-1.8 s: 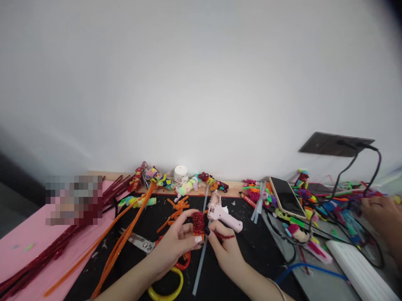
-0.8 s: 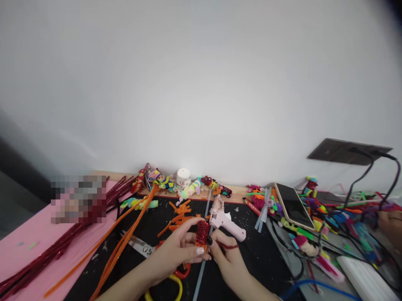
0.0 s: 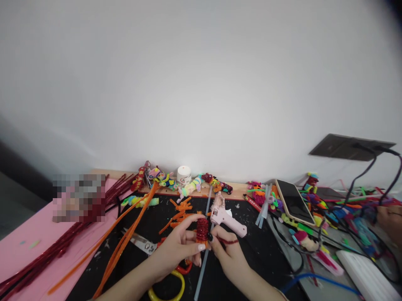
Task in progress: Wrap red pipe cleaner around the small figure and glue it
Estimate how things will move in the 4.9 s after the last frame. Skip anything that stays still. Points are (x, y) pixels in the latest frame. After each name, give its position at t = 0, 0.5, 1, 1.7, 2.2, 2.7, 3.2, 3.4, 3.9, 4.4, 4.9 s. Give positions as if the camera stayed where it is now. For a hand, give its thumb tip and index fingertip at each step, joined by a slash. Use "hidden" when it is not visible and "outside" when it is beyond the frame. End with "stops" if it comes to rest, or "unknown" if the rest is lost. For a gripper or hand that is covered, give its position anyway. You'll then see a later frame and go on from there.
small orange figure wrapped in red pipe cleaner: (202, 232) (202, 231) (200, 231) (193, 216) (190, 209) (186, 207) stops
pale pink hot glue gun: (225, 218) (225, 218) (225, 218) (225, 218) (222, 216) (220, 227) stops
left hand: (207, 245)/(204, 218) (207, 244)/(203, 219) (206, 239)/(202, 219) (198, 224)/(191, 204) (193, 218)/(184, 198) stops
right hand: (211, 235)/(213, 250) (211, 235)/(213, 250) (211, 238)/(214, 253) (222, 230)/(217, 222) (229, 225)/(227, 210) (216, 232)/(218, 236) (214, 237)/(220, 245) (214, 237)/(220, 245) (215, 237)/(221, 245) (215, 236)/(219, 244) (216, 235)/(219, 242)

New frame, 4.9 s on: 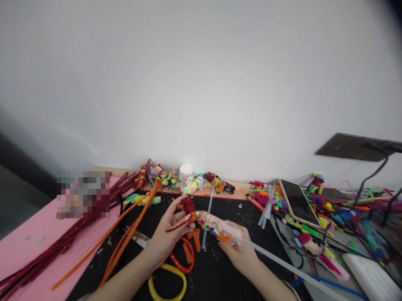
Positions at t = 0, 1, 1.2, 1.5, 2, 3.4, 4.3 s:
small orange figure wrapped in red pipe cleaner: (188, 207) (189, 207) (189, 207) (189, 207) (188, 207) (201, 226) (200, 225)
pale pink hot glue gun: (221, 227) (222, 227) (222, 227) (222, 227) (223, 221) (225, 217) (225, 217)
left hand: (193, 216)/(187, 196) (192, 216)/(188, 196) (193, 216)/(188, 196) (192, 217)/(187, 196) (191, 215)/(186, 196) (202, 236)/(203, 217) (202, 236)/(203, 216)
right hand: (218, 235)/(221, 242) (219, 234)/(221, 243) (219, 234)/(221, 241) (221, 234)/(221, 241) (221, 227)/(221, 227) (222, 243)/(224, 250) (222, 242)/(219, 249)

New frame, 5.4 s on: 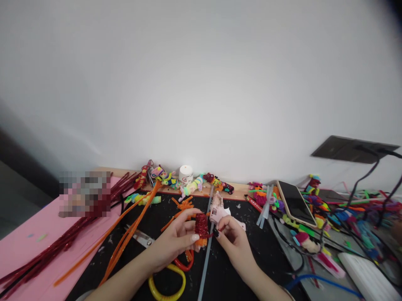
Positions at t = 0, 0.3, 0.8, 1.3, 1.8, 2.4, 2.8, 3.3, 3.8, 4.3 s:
left hand: (199, 237)/(202, 214) (200, 239)/(203, 215) (199, 236)/(201, 213) (199, 235)/(203, 213) (199, 234)/(203, 212) (205, 245)/(204, 216) (205, 241)/(205, 215) (207, 242)/(205, 214) stops
right hand: (216, 231)/(219, 232) (214, 233)/(218, 239) (216, 232)/(218, 239) (215, 236)/(209, 240) stops

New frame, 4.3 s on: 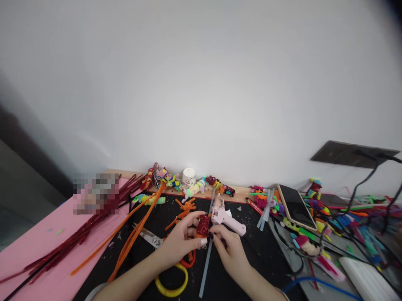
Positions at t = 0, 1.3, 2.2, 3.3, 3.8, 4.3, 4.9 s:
small orange figure wrapped in red pipe cleaner: (203, 227) (204, 227) (203, 230) (192, 207) stops
pale pink hot glue gun: (225, 218) (225, 218) (225, 218) (220, 216) (221, 225) stops
left hand: (206, 243)/(206, 216) (205, 241)/(206, 215) (204, 241)/(207, 218) (193, 215)/(186, 195) stops
right hand: (214, 236)/(207, 238) (214, 235)/(212, 245) (209, 251)/(207, 258) (222, 226)/(219, 217) (217, 233)/(217, 238) stops

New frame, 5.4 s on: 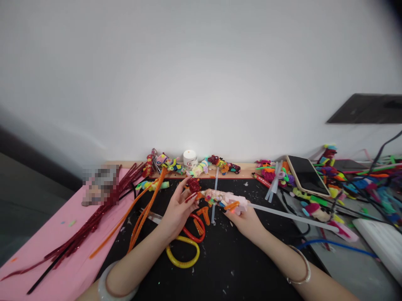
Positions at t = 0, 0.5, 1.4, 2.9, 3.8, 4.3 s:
small orange figure wrapped in red pipe cleaner: (194, 187) (192, 186) (201, 194) (209, 205) stops
left hand: (198, 196)/(190, 176) (195, 194)/(188, 175) (203, 202)/(198, 183) (207, 212)/(210, 192) (213, 219)/(212, 192) (213, 217)/(212, 192)
right hand: (223, 208)/(218, 206) (223, 206)/(218, 205) (219, 223)/(218, 208) (224, 211)/(219, 216) stops

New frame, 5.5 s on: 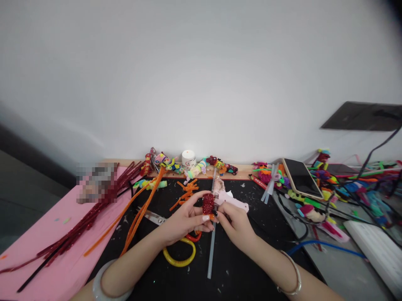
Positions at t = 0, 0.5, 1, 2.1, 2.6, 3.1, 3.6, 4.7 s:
right hand: (218, 211)/(220, 222) (218, 211)/(222, 221) (217, 212)/(222, 221) (218, 211)/(221, 223) (218, 212)/(222, 223) (217, 211)/(221, 222) (217, 212)/(221, 224) (218, 220)/(219, 228)

